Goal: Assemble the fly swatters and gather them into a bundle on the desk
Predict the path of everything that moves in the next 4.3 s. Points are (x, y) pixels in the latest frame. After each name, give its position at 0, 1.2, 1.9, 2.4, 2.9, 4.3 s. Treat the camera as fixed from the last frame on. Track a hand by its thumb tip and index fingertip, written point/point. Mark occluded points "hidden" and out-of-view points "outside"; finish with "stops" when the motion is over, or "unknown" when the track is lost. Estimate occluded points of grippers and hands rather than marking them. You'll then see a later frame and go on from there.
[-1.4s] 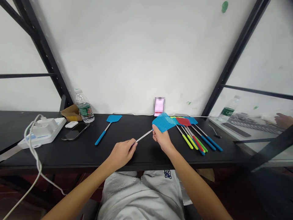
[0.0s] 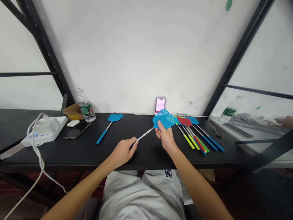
right hand: (159, 120)/(159, 127) (158, 124)/(159, 130) (158, 124)/(159, 130) (158, 124)/(159, 130) (157, 124)/(158, 131) (152, 126)/(158, 134)

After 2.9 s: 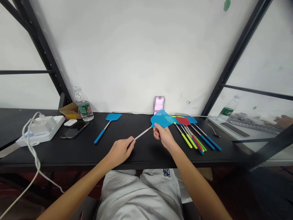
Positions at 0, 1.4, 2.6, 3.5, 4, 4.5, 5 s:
blue fly swatter: (150, 128) (150, 132) (161, 127) (161, 126) (159, 127) stops
right hand: (155, 123)/(156, 130) (150, 125)/(156, 134) (173, 116)/(179, 124) (168, 117)/(174, 126) (162, 120)/(167, 129) (179, 114)/(178, 122) (177, 116)/(177, 121)

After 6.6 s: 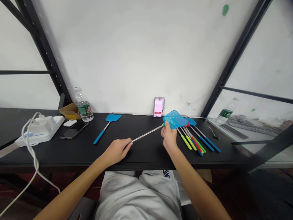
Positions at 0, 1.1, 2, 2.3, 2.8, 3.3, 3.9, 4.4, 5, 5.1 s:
blue fly swatter: (154, 130) (147, 133) (147, 132) (147, 132) (158, 123) (152, 126) (163, 123) (177, 130) (178, 130) (181, 127)
right hand: (166, 120)/(168, 129) (139, 132)/(139, 139) (138, 132)/(137, 139) (135, 135)/(134, 141) (155, 121)/(155, 128) (146, 126)/(147, 132) (161, 119)/(161, 128) (174, 127)/(177, 132) (175, 127)/(177, 127) (179, 125)/(180, 125)

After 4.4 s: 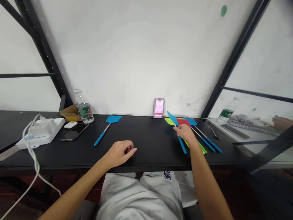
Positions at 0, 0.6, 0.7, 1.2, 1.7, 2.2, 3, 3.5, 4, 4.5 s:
blue fly swatter: (178, 131) (178, 131) (181, 128) (189, 130) (188, 133) (189, 136) stops
blue fly swatter: (107, 127) (107, 127) (107, 127) (107, 127) (107, 127) (107, 127) (108, 128) (113, 130) (129, 126) (146, 132)
left hand: (135, 149)/(132, 151) (135, 149)/(131, 151) (135, 150)/(132, 152) (135, 150)/(132, 152) (135, 150)/(132, 152) (121, 135)/(119, 135) (105, 137)/(103, 138) (109, 136)/(106, 139) (119, 136)/(117, 136) (134, 145)/(135, 142)
right hand: (174, 128)/(177, 133) (176, 128)/(177, 128) (179, 125)/(180, 126) (187, 128)/(189, 129) (189, 132)/(187, 130) (182, 127)/(184, 128) (157, 136)/(160, 136) (157, 136)/(159, 137) (155, 135)/(159, 138) (150, 129)/(149, 137)

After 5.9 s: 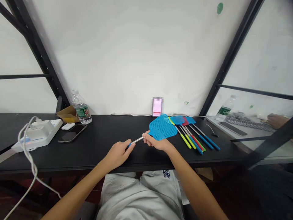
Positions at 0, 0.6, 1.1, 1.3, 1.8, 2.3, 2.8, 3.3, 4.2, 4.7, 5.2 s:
blue fly swatter: (146, 136) (147, 135) (152, 129) (152, 129) (152, 129) (151, 129) (150, 130) (150, 130) (151, 129) (150, 130) (151, 128)
left hand: (135, 144)/(129, 151) (135, 145)/(129, 152) (134, 144)/(127, 151) (134, 144)/(127, 151) (134, 144)/(127, 151) (133, 144)/(126, 151) (132, 144)/(127, 151) (132, 145)/(128, 150) (132, 143)/(134, 142) (135, 141)/(135, 142) (156, 128)/(155, 131)
right hand: (143, 134)/(146, 143) (143, 133)/(146, 142) (150, 126)/(153, 134) (151, 125)/(153, 134) (150, 124)/(153, 133) (150, 125)/(151, 134) (150, 125)/(151, 135) (150, 125)/(150, 135) (152, 122)/(154, 130) (150, 124)/(152, 132) (157, 122)/(157, 130)

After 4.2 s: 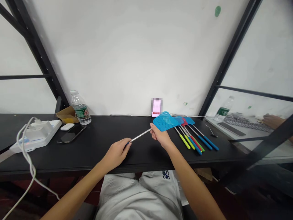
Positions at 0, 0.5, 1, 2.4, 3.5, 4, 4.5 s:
left hand: (131, 144)/(133, 143) (135, 142)/(135, 143) (155, 128)/(155, 132) (152, 129)/(147, 133) (152, 128)/(149, 133) stops

